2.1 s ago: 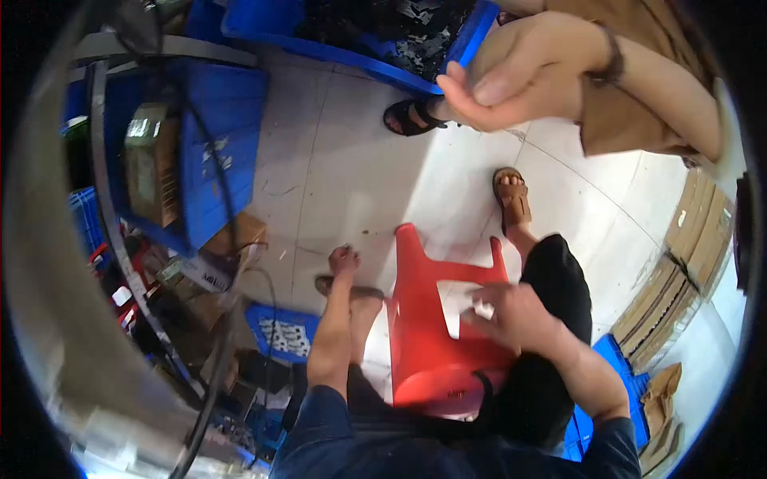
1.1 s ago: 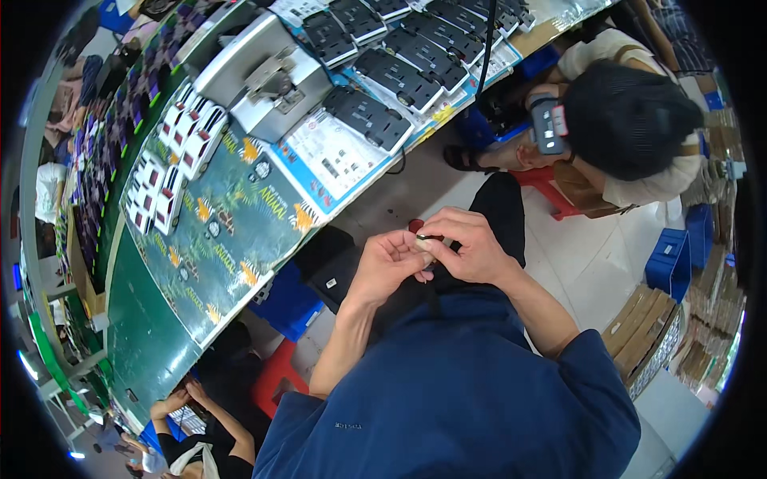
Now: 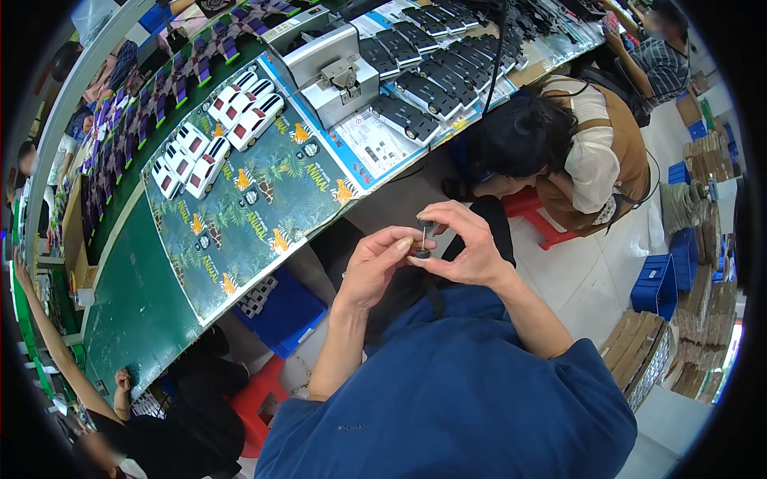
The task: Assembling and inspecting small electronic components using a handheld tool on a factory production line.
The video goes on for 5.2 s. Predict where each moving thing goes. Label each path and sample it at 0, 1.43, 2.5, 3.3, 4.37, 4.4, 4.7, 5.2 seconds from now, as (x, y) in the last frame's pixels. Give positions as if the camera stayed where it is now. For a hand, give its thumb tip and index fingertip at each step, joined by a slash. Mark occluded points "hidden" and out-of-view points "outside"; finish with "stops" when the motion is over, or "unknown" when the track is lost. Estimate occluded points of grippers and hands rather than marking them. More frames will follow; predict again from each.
toy wheel axle with two black wheels: (424, 239) (483, 186) hidden hidden hidden hidden hidden hidden
white toy car with black chassis: (404, 117) (404, 117) (404, 117) (404, 117) (403, 128) (403, 129) (399, 129) (395, 134)
left hand: (405, 242)/(421, 235) (341, 199)/(348, 191) (276, 206)/(254, 210) (300, 203)/(280, 192) (398, 130)/(368, 124) (398, 131)/(369, 124) (403, 130)/(387, 124) (398, 135)/(390, 124)
right hand: (424, 256)/(425, 219) (472, 206)/(491, 149) unknown

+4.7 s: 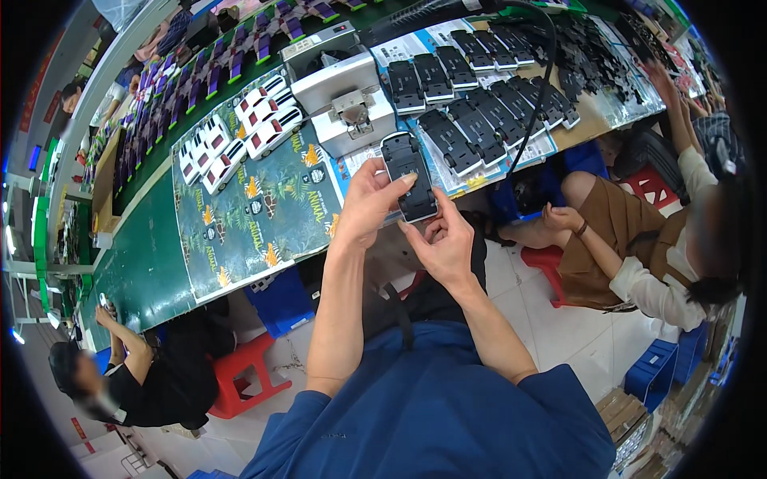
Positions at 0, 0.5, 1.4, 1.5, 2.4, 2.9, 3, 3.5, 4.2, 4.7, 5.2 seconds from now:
white toy car with black chassis: (409, 176) (397, 185) (571, 152) (606, 153) (613, 75) (614, 74) (618, 81) (632, 89) (632, 91) hidden hidden
left hand: (411, 179)/(400, 165) (398, 188)/(397, 171) (566, 149)/(558, 127) (598, 142)/(595, 128) (598, 58)/(602, 66) (608, 67)/(599, 69) (613, 75)/(604, 75) (631, 85)/(626, 85) (626, 86)/(616, 75) (624, 137)/(624, 140) (480, 255)/(479, 253)
right hand: (405, 228)/(433, 189) (412, 227)/(420, 195) (585, 191)/(585, 159) (624, 190)/(623, 162) (692, 153)/(700, 137) (709, 378)/(706, 375) (649, 413)/(642, 414) (470, 431)/(464, 432) (498, 439)/(489, 442) (562, 363)/(553, 369) (564, 294)/(557, 301)

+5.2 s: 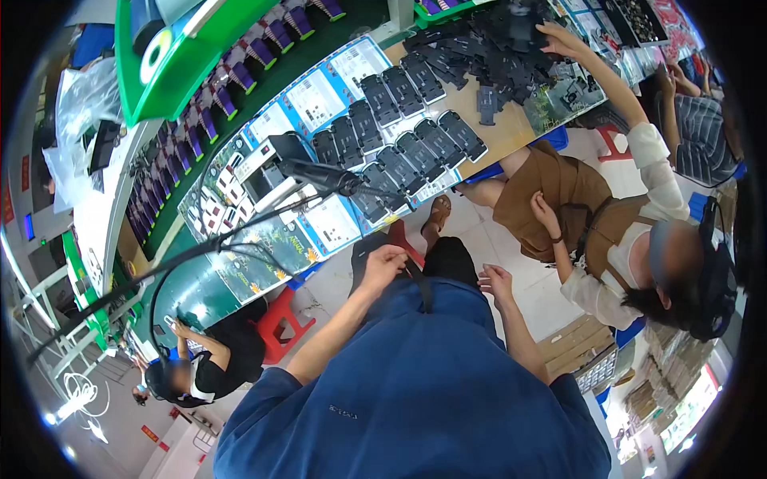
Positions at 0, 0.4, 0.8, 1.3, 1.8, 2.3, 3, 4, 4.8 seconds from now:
white toy car with black chassis: (366, 201) (366, 201) (366, 201) (366, 201) (364, 199) (366, 203) (361, 231) (370, 249) (349, 243)
left hand: (404, 256)/(405, 253) (376, 257)/(378, 255) (370, 261)/(373, 259) (354, 224)/(356, 221) (372, 191)/(351, 194) (371, 197)/(360, 197) (360, 218)/(363, 214) (367, 239)/(369, 234) (349, 238)/(350, 228)
right hand: (485, 266)/(483, 267) (488, 255)/(487, 257) (475, 244)/(472, 243) (480, 246)/(477, 246) (491, 259)/(489, 260) (488, 259)/(486, 260) (468, 244)/(465, 244) (458, 173)/(455, 165) (357, 261)/(361, 260)

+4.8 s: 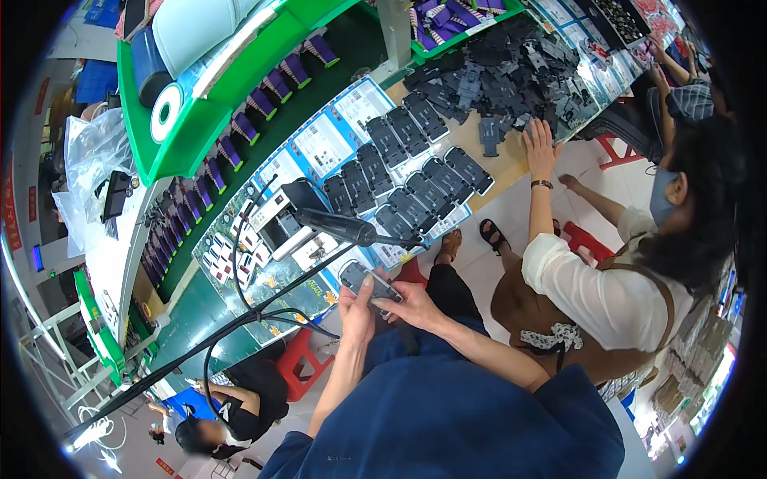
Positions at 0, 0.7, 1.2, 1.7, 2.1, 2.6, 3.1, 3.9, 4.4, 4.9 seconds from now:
white toy car with black chassis: (369, 287) (372, 305) (333, 306) (300, 294) (303, 283) (311, 284) (313, 287) (308, 289) (372, 289) (397, 305)
black corded electric screwdriver: (336, 225) (336, 225) (336, 225) (336, 225) (326, 229) (326, 301) (324, 319) (341, 330) (365, 366) (397, 376)
left hand: (368, 280)/(367, 270) (368, 296)/(367, 287) (330, 297)/(333, 289) (294, 286)/(293, 278) (298, 276)/(298, 265) (307, 276)/(309, 268) (312, 279)/(311, 272) (304, 281)/(302, 271) (380, 293)/(374, 260) (398, 308)/(394, 277)
right hand: (377, 302)/(380, 300) (382, 310)/(384, 314) (356, 321)/(352, 313) (333, 277)/(342, 276) (318, 198)/(318, 183) (295, 260)/(307, 259) (371, 318)/(309, 271) (325, 341)/(323, 322) (342, 386)/(345, 366) (390, 412)/(374, 391)

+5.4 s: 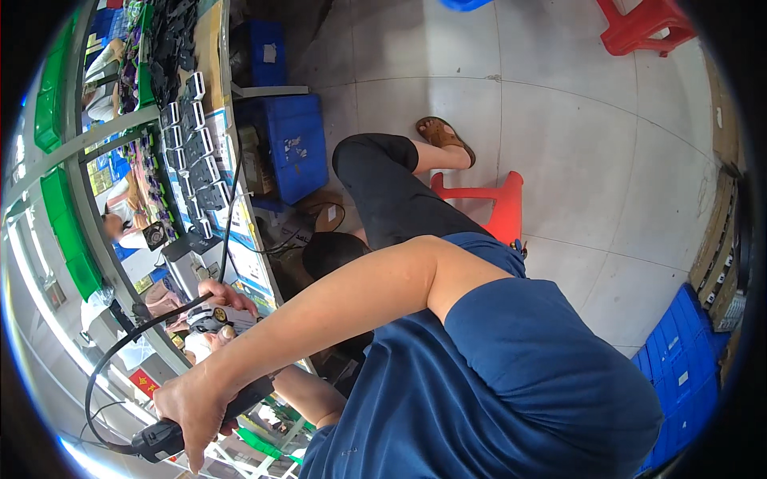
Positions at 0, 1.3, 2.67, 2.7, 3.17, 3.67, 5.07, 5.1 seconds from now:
white toy car with black chassis: (223, 321) (311, 198) (262, 289) (262, 288) (264, 290) (278, 294) (269, 291) (268, 292)
black corded electric screwdriver: (201, 417) (206, 344) (164, 283) (165, 282) (177, 298) (204, 302) (165, 293) (164, 292)
left hand: (230, 333)/(225, 294) (325, 208)/(310, 188) (251, 285)/(248, 271) (251, 285)/(248, 271) (251, 285)/(249, 273) (263, 285)/(259, 272) (246, 298)/(253, 278) (246, 298)/(252, 277)
right hand: (208, 469)/(205, 440) (215, 380)/(209, 362) (170, 307)/(174, 300) (170, 306)/(175, 299) (178, 323)/(179, 317) (209, 332)/(205, 322) (169, 324)/(174, 310) (168, 321)/(173, 308)

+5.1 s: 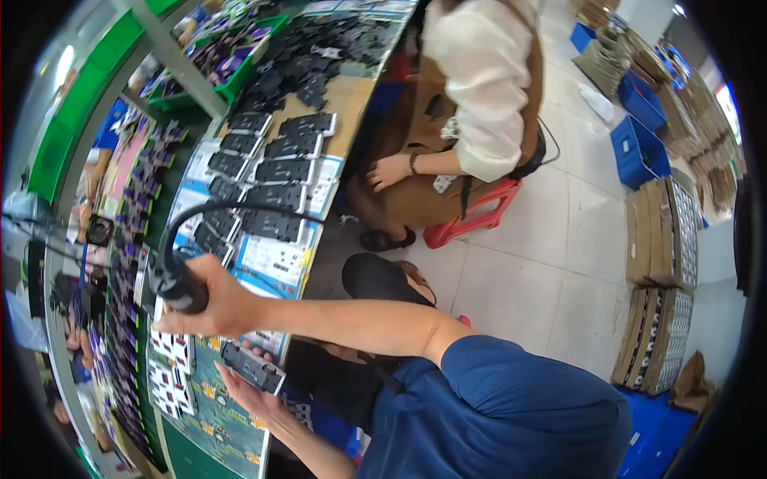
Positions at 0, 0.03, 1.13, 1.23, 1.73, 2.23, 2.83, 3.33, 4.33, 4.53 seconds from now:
white toy car with black chassis: (253, 366) (252, 367) (208, 399) (209, 398) (204, 397) (202, 396) (202, 402) (190, 411) (193, 473) outside
black corded electric screwdriver: (182, 287) (181, 286) (172, 301) (171, 299) (147, 286) (153, 306) (187, 366) (192, 364) (199, 342) (214, 344)
left hand: (219, 365)/(237, 345) (219, 365)/(236, 344) (227, 371)/(237, 341) (227, 372)/(238, 340) (251, 366)/(241, 346) (256, 370)/(237, 348) (255, 369)/(236, 351) (246, 371)/(230, 349) (247, 440)/(200, 439) (247, 413)/(227, 411)
right hand: (161, 334)/(176, 320) (160, 328)/(175, 316) (157, 293)/(160, 294) (157, 297)/(160, 292) (133, 299)/(138, 296) (142, 328)/(156, 323) (189, 392)/(192, 378) (205, 409)/(206, 388) (198, 347)/(194, 337) (230, 389)/(221, 372)

